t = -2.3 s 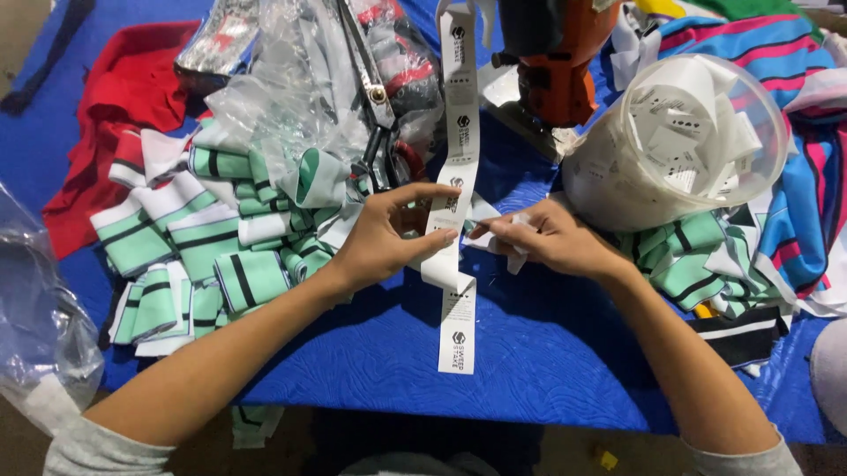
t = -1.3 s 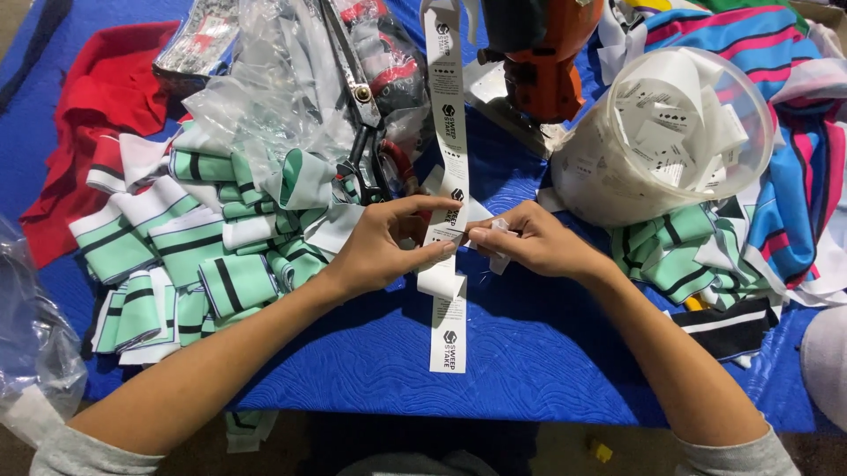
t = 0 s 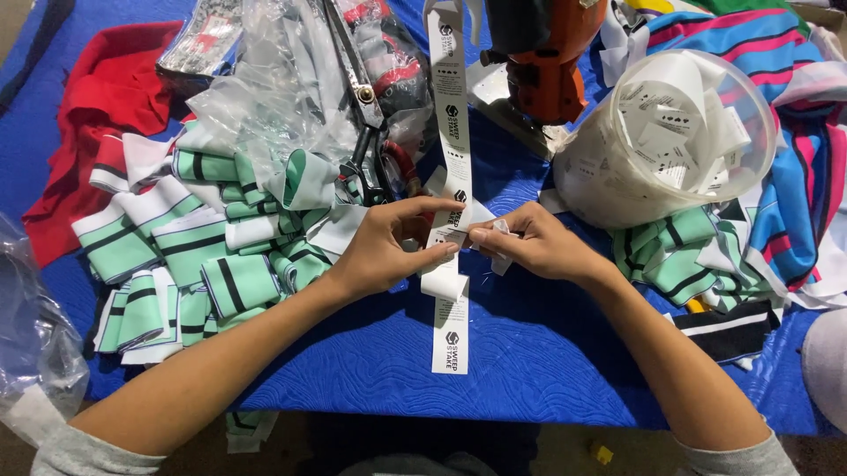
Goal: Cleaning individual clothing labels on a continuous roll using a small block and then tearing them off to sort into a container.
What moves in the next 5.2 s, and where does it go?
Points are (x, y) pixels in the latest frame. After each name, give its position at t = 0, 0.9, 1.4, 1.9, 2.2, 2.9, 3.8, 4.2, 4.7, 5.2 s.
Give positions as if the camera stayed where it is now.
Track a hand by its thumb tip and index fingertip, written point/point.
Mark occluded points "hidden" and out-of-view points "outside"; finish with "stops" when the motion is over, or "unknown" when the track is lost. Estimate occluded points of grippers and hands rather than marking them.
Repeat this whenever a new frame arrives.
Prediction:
long white printed label ribbon: (455, 159) (456, 159) (454, 160) (453, 162) (452, 160) (445, 157) (438, 127) (458, 153) (540, 107) (540, 107)
thread snips wrapped in white cloth: (495, 234) (492, 234) (488, 234) (484, 234) (484, 233) (485, 231) (773, 135) (750, 111) (738, 126) outside
cut length of white label ribbon: hidden hidden hidden hidden hidden hidden (613, 131) (683, 149) (676, 163) (725, 134)
left hand: (454, 253)/(462, 205) (453, 255)/(461, 207) (456, 256)/(465, 205) (453, 255)/(464, 207) (454, 256)/(465, 206) (452, 251)/(458, 199) (441, 227)/(453, 208) (462, 278)/(478, 256) (629, 263)/(658, 227) (733, 105)/(690, 117)
right hand: (467, 235)/(495, 269) (465, 235)/(496, 268) (462, 235)/(493, 269) (458, 235)/(487, 270) (456, 235)/(488, 269) (457, 233)/(492, 267) (748, 92)/(725, 95) (727, 98)/(736, 96) (705, 104)/(693, 101) outside/(791, 93)

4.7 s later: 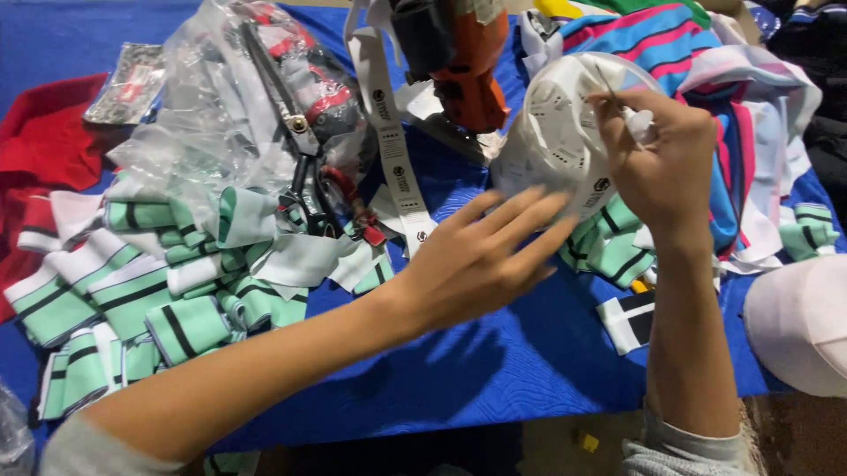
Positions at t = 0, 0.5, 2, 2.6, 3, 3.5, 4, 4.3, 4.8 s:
long white printed label ribbon: (394, 152) (394, 152) (394, 152) (376, 159) (371, 153) (374, 151) (364, 170) (369, 182) (365, 184)
thread snips wrapped in white cloth: (633, 119) (717, 99) (524, 192) (463, 233) (464, 227) (465, 226) (455, 252) (451, 267) (469, 222)
cut length of white label ribbon: (582, 159) (606, 130) (579, 138) stops
left hand: (555, 256)/(573, 220) (624, 101)/(589, 116) (440, 182)/(439, 167) (406, 235)/(414, 221) (415, 241)/(421, 209) (415, 240)/(412, 185) (391, 217)/(389, 172) (390, 219)/(399, 188) (403, 254)/(413, 216)
right hand: (601, 102)/(592, 101) (706, 62)/(666, 86) (502, 183)/(496, 180) (425, 230)/(426, 219) (427, 224)/(427, 222) (429, 222)/(427, 220) (421, 254)/(419, 253) (418, 279)/(418, 274) (452, 209)/(434, 222)

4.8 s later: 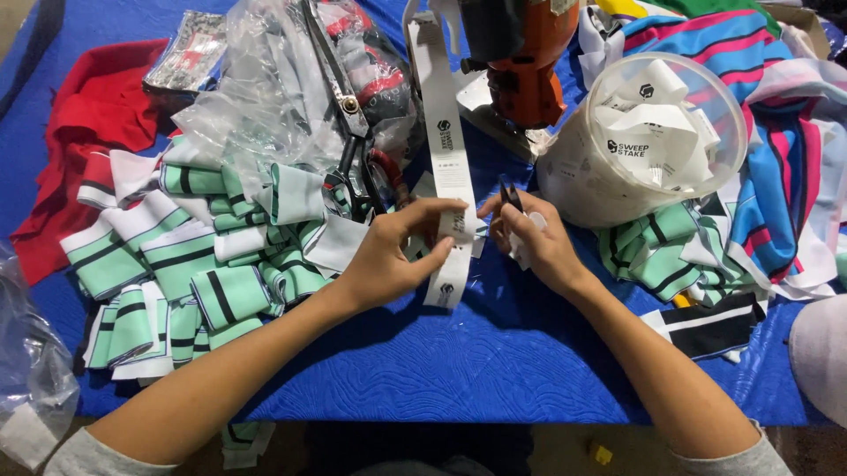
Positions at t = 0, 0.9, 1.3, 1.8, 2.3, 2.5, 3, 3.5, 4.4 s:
thread snips wrapped in white cloth: (517, 218) (489, 237) stops
right hand: (502, 204)/(480, 215) (476, 228)/(466, 247) (475, 236)/(484, 268) (471, 236)/(493, 272) (477, 242)/(482, 274) (476, 242)/(478, 273) (475, 241)/(485, 275) (476, 240)/(474, 266) (472, 241)/(489, 276)

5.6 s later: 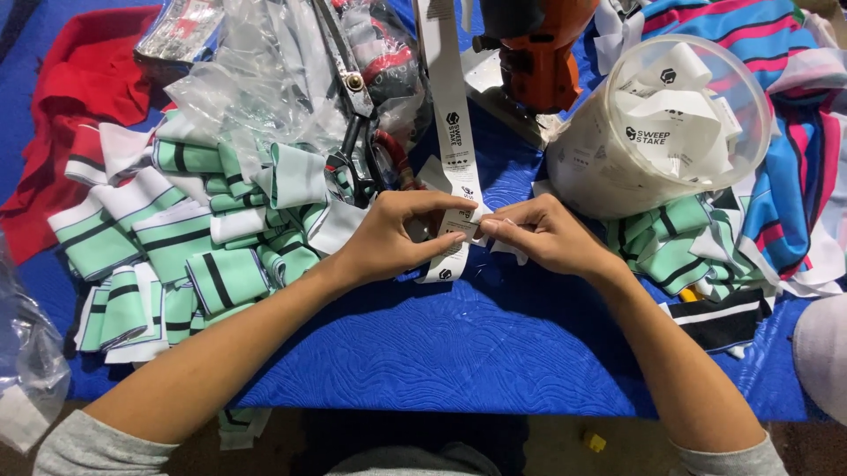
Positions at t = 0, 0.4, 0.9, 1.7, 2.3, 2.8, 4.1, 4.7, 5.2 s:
long white printed label ribbon: (457, 145) (455, 144) (455, 144) (459, 147) (462, 146) (463, 147) (464, 149) (455, 151) (435, 153)
left hand: (462, 236)/(477, 203) (462, 239)/(475, 198) (461, 235)/(475, 194) (460, 247)/(475, 196) (461, 247)/(477, 195) (461, 247)/(475, 196) (461, 246)/(475, 194) (463, 240)/(471, 181) (446, 208)/(431, 137)
right hand: (479, 227)/(492, 263) (480, 225)/(477, 251) (480, 229)/(490, 262) (480, 229)/(470, 249) (477, 232)/(485, 259) (473, 233)/(505, 264) (474, 230)/(488, 261) (474, 220)/(466, 239) (464, 230)/(474, 220)

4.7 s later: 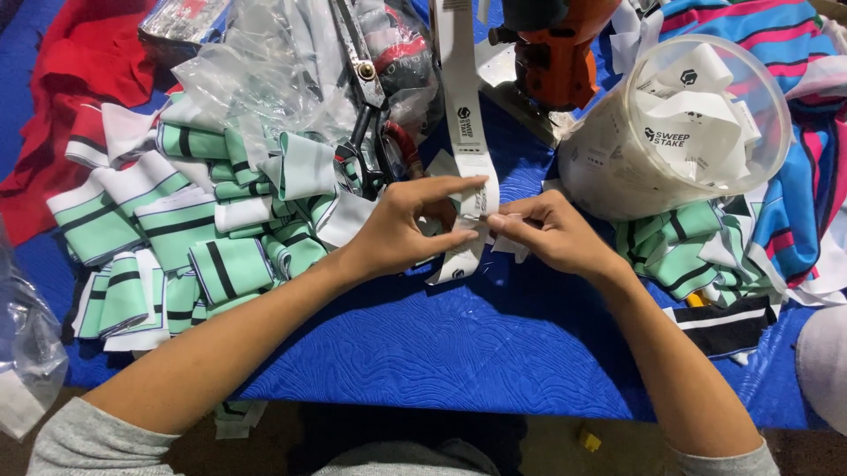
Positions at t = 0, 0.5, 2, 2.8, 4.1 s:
long white printed label ribbon: (470, 145) (450, 147) (465, 139) (402, 92) (478, 133)
thread snips wrapped in white cloth: (506, 227) (513, 215) (521, 208) (497, 196) (532, 195)
left hand: (474, 237)/(485, 177) (459, 203)/(447, 129) (472, 229)/(464, 206) (330, 132)/(339, 115) (486, 240)/(500, 218)
right hand: (486, 217)/(477, 236) (476, 226)/(487, 216) (644, 155)/(678, 111) (510, 187)/(499, 174) (503, 193)/(509, 215)

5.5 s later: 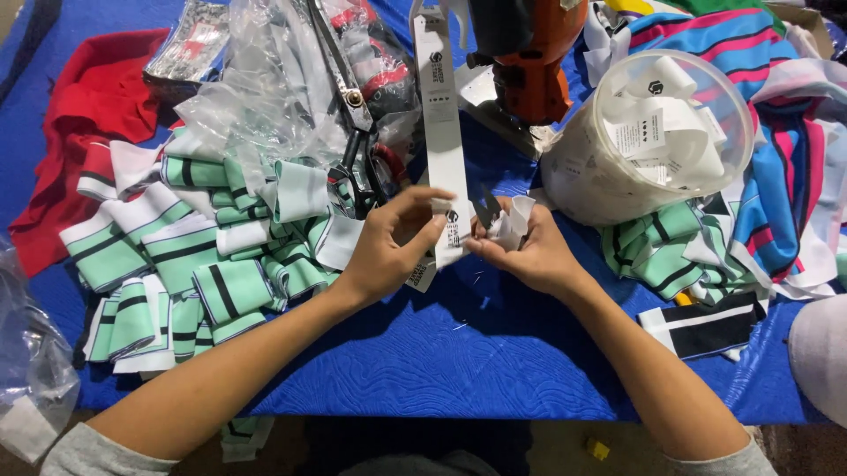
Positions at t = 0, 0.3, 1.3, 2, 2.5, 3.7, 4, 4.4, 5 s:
long white printed label ribbon: (446, 159) (434, 160) (451, 173) (434, 180) (429, 186) (449, 177) (435, 183) (460, 214) (449, 217)
thread snips wrapped in white cloth: (503, 221) (499, 224) (516, 209) (505, 221) (512, 211) (511, 231) (514, 250) (549, 193) (515, 219)
left hand: (445, 218)/(458, 195) (449, 226)/(455, 201) (464, 247)/(466, 220) (436, 210)/(435, 182) (436, 200)/(432, 168) (438, 210)/(428, 163) (425, 192)/(407, 150) (453, 233)/(438, 171) (448, 214)/(441, 172)
right hand: (467, 243)/(478, 236) (466, 255)/(478, 245) (478, 222)/(489, 226) (462, 249)/(481, 238) (468, 225)/(485, 235) (464, 272)/(486, 258) (486, 299)/(507, 294) (514, 198)/(521, 199) (464, 250)/(480, 243)

